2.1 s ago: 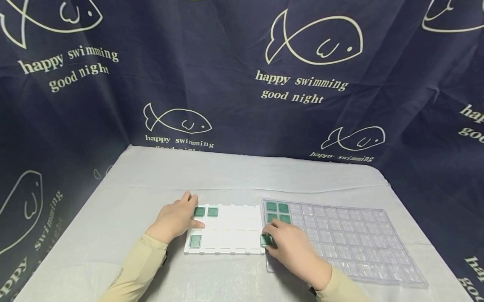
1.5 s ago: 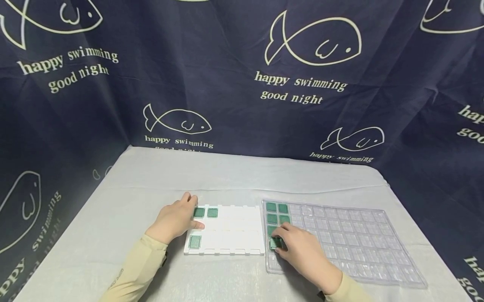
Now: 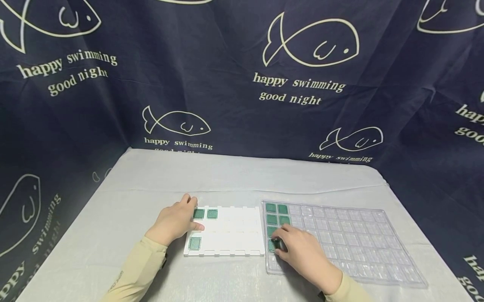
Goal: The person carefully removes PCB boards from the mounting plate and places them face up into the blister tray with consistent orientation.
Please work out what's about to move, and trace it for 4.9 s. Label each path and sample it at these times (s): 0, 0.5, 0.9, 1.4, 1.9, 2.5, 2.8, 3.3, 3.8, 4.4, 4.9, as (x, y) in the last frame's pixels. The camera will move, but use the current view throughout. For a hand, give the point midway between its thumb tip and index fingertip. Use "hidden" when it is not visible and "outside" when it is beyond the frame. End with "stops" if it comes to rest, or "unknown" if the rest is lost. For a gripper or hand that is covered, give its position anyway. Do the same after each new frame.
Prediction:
small green PCB board: (213, 214) (213, 214) (213, 214) (213, 214) (213, 214) (211, 213) (212, 213) (214, 210) (219, 213) (232, 220) (244, 225)
right hand: (279, 248) (270, 235) (250, 221) (226, 213) (217, 217) (216, 216) (216, 215) (218, 212) (223, 215) (237, 222) (249, 227)

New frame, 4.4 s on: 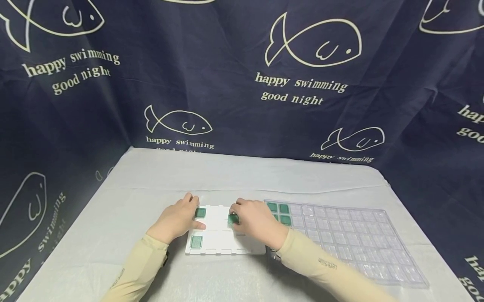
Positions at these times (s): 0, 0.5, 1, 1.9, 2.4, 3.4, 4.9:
small green PCB board: (233, 219) (245, 224) (261, 230) (292, 250) (291, 247) (289, 246) hidden
right hand: (238, 221) (251, 226) (266, 234) (295, 255) (294, 251) (293, 251) (269, 242)

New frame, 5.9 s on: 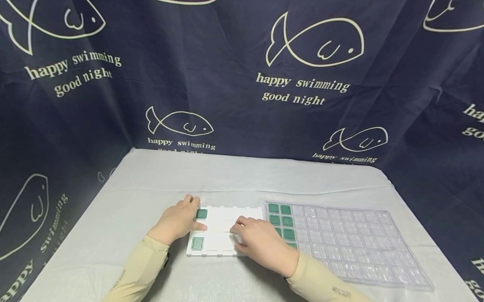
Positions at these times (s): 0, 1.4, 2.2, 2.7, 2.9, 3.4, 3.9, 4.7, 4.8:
small green PCB board: (202, 214) (202, 214) (202, 214) (201, 213) (201, 214) (200, 213) (201, 215) (212, 217) (213, 217)
right hand: (238, 240) (233, 238) (212, 216) (206, 217) (206, 217) (205, 216) (205, 219) (216, 218) (218, 218)

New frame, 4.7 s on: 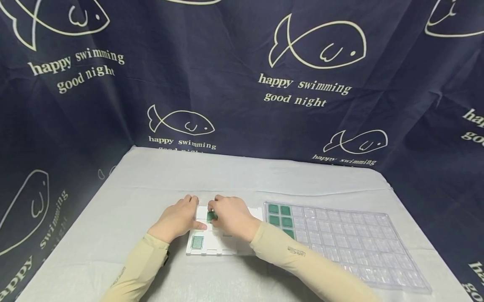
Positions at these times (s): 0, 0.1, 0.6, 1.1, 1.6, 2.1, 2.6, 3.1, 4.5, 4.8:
small green PCB board: (212, 216) (214, 217) (221, 221) (232, 225) (246, 231) (266, 236) (281, 250) (278, 261) stops
right hand: (216, 218) (218, 218) (226, 222) (236, 227) (251, 234) (269, 239) (280, 255) (281, 265) stops

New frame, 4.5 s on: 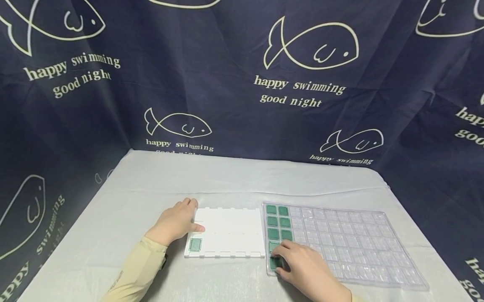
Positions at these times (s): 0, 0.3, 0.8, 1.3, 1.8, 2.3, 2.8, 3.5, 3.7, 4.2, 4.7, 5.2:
small green PCB board: (196, 245) (196, 245) (196, 245) (196, 245) (196, 245) (196, 245) (194, 245) (194, 245) (195, 245) (199, 247) (208, 250) (224, 249)
right hand: (279, 267) (276, 266) (269, 261) (251, 251) (227, 249) (208, 251) (199, 247) (201, 245) (202, 245) (208, 248) (215, 253) (230, 253)

